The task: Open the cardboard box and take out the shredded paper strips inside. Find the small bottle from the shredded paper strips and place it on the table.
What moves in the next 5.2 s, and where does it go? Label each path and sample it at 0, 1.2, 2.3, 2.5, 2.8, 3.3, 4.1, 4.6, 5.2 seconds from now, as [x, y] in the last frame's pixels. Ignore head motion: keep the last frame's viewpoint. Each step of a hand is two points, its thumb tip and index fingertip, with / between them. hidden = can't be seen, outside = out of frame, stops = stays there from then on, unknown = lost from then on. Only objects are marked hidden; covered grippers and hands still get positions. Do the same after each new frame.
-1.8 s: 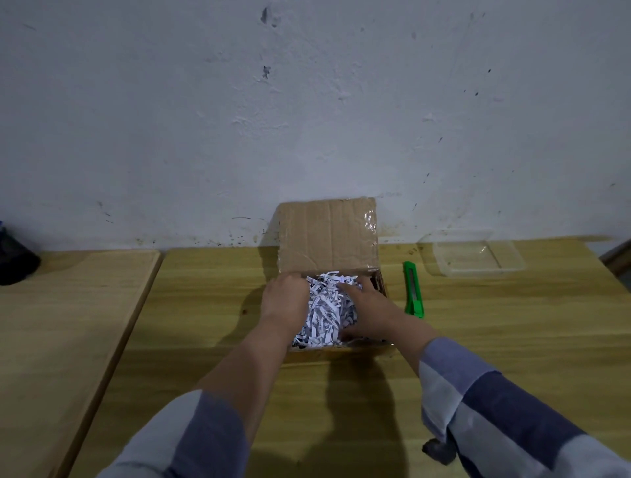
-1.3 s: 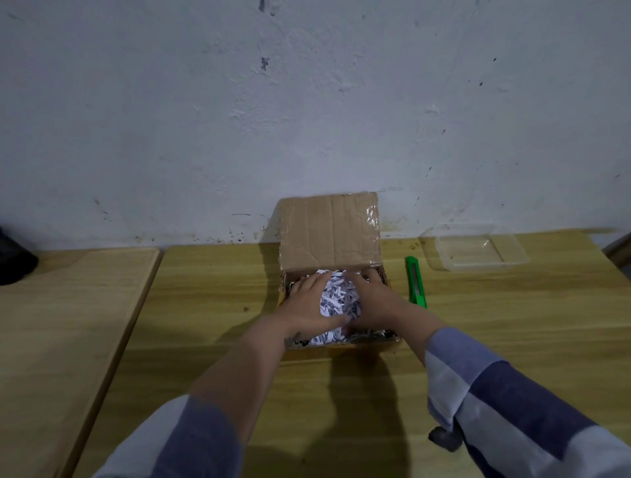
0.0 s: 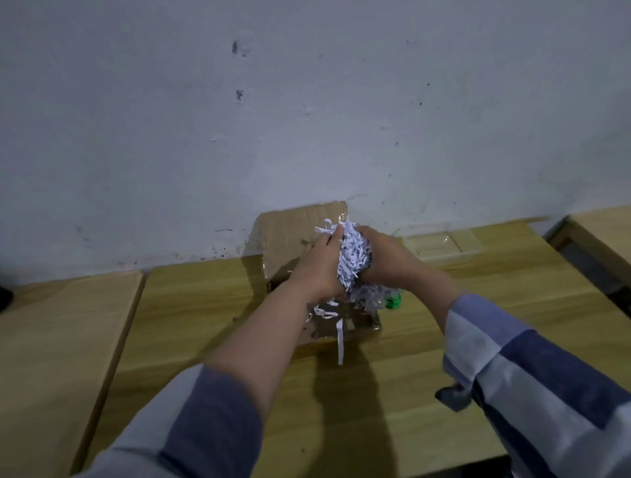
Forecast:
white shredded paper strips: [352, 256] [489, 318] [475, 314] stops
open brown cardboard box: [308, 274] [308, 274] [308, 274] [308, 274] [317, 279] [319, 280] [317, 282] stops
left hand: [350, 297]/[338, 221] [482, 318]/[455, 267] [375, 305]/[364, 282] [335, 329]/[300, 290] [316, 342]/[263, 301] [309, 337]/[266, 301] stops
right hand: [351, 275]/[348, 230] [495, 310]/[474, 275] [400, 286]/[380, 279] [344, 300]/[331, 297] [298, 313]/[288, 301] [279, 327]/[275, 310] [354, 278]/[347, 277] [452, 293]/[437, 286] [333, 315]/[326, 313]

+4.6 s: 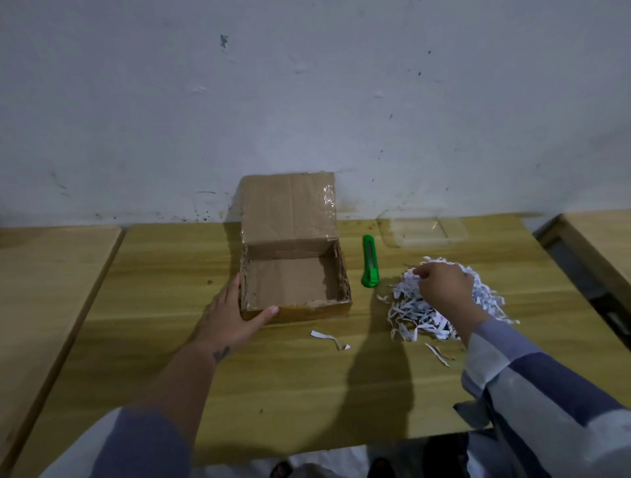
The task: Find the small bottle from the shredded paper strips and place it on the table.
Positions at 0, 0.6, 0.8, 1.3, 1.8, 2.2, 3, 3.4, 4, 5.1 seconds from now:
white shredded paper strips: [442, 307] [442, 307] [442, 307] [442, 307] [442, 307] [442, 307] [442, 307] [442, 307] [442, 307] [457, 301]
left hand: [278, 305]/[237, 271] [279, 308]/[238, 270] [278, 311]/[238, 268] [279, 317]/[233, 269] [278, 316]/[236, 268] [277, 314]/[235, 264] [280, 309]/[232, 262] [283, 305]/[247, 254] [385, 280]/[391, 267] [451, 307]/[441, 290]
right hand: [427, 277]/[414, 269] [304, 287]/[298, 285] [293, 302]/[292, 309] [299, 304]/[305, 307] [260, 299]/[253, 297] [257, 300]/[254, 299] [256, 300]/[257, 299] [291, 274]/[291, 276] [438, 278]/[442, 283] [466, 297]/[452, 294]

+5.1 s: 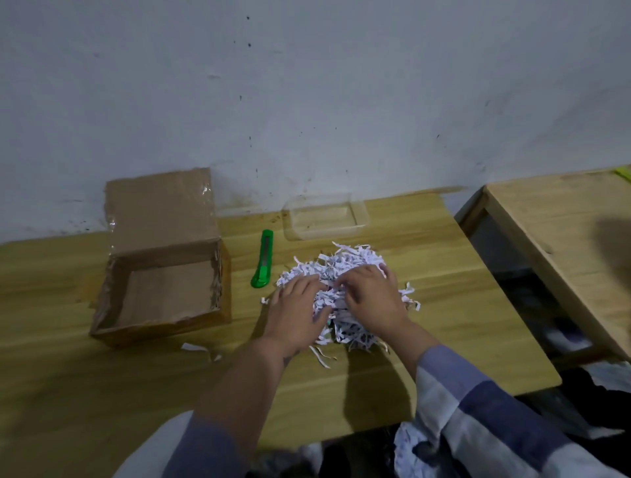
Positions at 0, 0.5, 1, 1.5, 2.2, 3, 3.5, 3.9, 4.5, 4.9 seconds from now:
white shredded paper strips: [337, 294] [345, 304] [344, 307] [351, 306] [354, 299] [339, 310] [338, 313] [339, 319] [349, 310] [349, 310]
small mint-green bottles: hidden [302, 285] [301, 292] [342, 248] [403, 217] [394, 218] stops
bunch of mint-green bottles with a slim red tube: hidden hidden hidden hidden hidden hidden [338, 302] [338, 302] [332, 265] [322, 255]
left hand: [331, 302]/[327, 283] [309, 318]/[292, 290] [305, 321]/[290, 289] [326, 280]/[307, 250] [359, 299]/[355, 269] [355, 299]/[349, 267] [345, 314]/[325, 275] [338, 320]/[313, 281] [331, 267]/[326, 260] [322, 261]/[316, 247]
right hand: [347, 289]/[336, 286] [310, 274]/[303, 273] [298, 288]/[305, 282] [353, 256]/[358, 249] [392, 234]/[411, 224] [370, 264]/[368, 262] [354, 282]/[334, 279] [348, 304]/[327, 275] [360, 267]/[354, 233] [357, 250]/[350, 230]

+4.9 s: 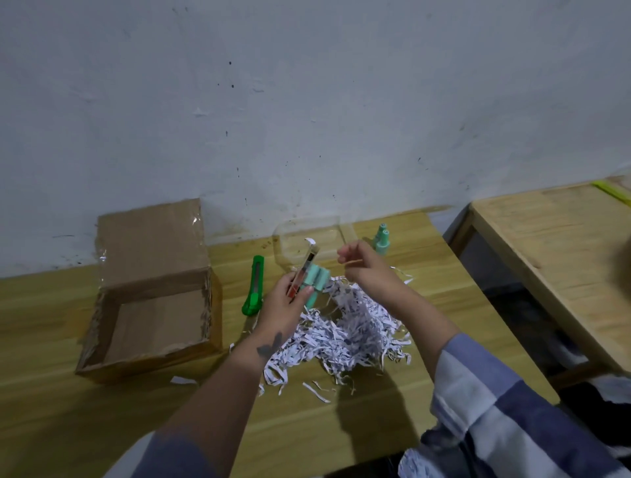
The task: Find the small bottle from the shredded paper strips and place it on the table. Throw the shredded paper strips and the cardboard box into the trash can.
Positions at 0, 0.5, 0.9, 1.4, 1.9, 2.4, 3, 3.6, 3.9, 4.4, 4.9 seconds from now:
white shredded paper strips: [340, 333] [340, 333] [340, 333] [340, 333] [340, 333] [338, 333] [325, 345] [383, 324] [467, 356] outside outside
bunch of mint-green bottles with a slim red tube: [311, 280] [313, 292] [333, 288] [412, 257] [403, 248] stops
left hand: [310, 286]/[305, 272] [310, 296]/[307, 279] [315, 292]/[317, 282] [360, 311]/[350, 286] [356, 314]/[347, 294] [324, 275]/[319, 262] [326, 394]/[309, 318] [403, 330]/[387, 301] [492, 371]/[469, 333] outside/[563, 476] outside
right hand: [343, 274]/[336, 255] [351, 267]/[342, 255] [344, 293]/[337, 271] [415, 255]/[423, 257] [406, 245]/[416, 248] [379, 275]/[384, 269] [341, 382]/[340, 306] [396, 350]/[397, 311] [463, 392]/[485, 348] outside outside

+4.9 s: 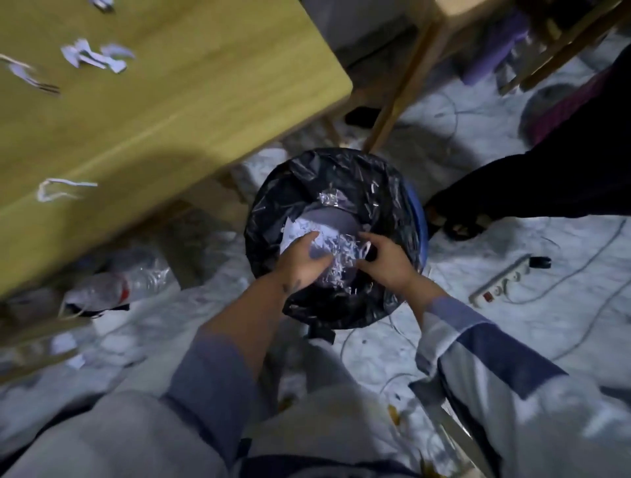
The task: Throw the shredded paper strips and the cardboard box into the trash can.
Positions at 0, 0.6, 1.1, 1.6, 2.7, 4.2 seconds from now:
white shredded paper strips: [338, 257] [305, 258] stops
small bunch of white paper scraps: [96, 56] [96, 56] [96, 56] [96, 56] [72, 9] [135, 61]
left hand: [331, 252]/[316, 229] [262, 242]/[267, 216] outside outside outside outside
right hand: [355, 261]/[361, 232] [292, 213]/[280, 199] [22, 214]/[23, 207] outside [13, 5]/outside [92, 50]/[130, 20]

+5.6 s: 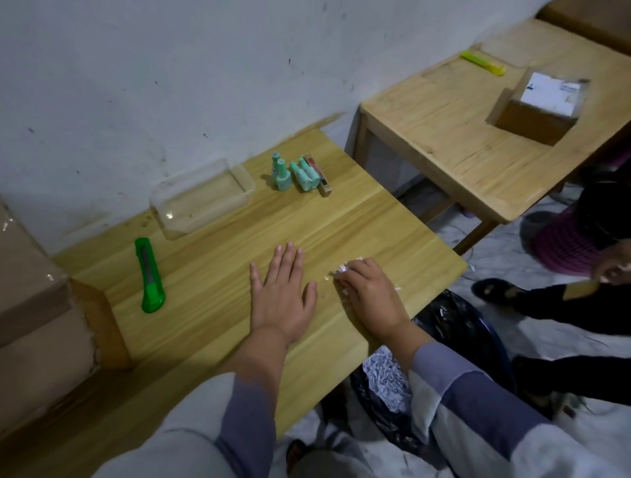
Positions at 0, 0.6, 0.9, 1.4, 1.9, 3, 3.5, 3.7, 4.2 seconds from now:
open brown cardboard box: [41, 323] [41, 323] [41, 323] [41, 323] [41, 323] [41, 323] [41, 323] [41, 323] [15, 328]
small bunch of white paper scraps: [342, 270] [433, 356] hidden hidden hidden hidden hidden hidden hidden
left hand: [312, 279]/[298, 246] [311, 277]/[298, 246] [306, 277]/[295, 246] [307, 275]/[296, 244] [308, 276]/[296, 244] [287, 292]/[287, 265] [59, 448]/[76, 413] outside outside
right hand: [347, 281]/[337, 274] [445, 334]/[437, 327] [439, 304]/[427, 293] [323, 276]/[329, 267] [345, 273]/[338, 271] [432, 319]/[420, 308] [201, 345]/[182, 343] [94, 375]/[74, 380] outside

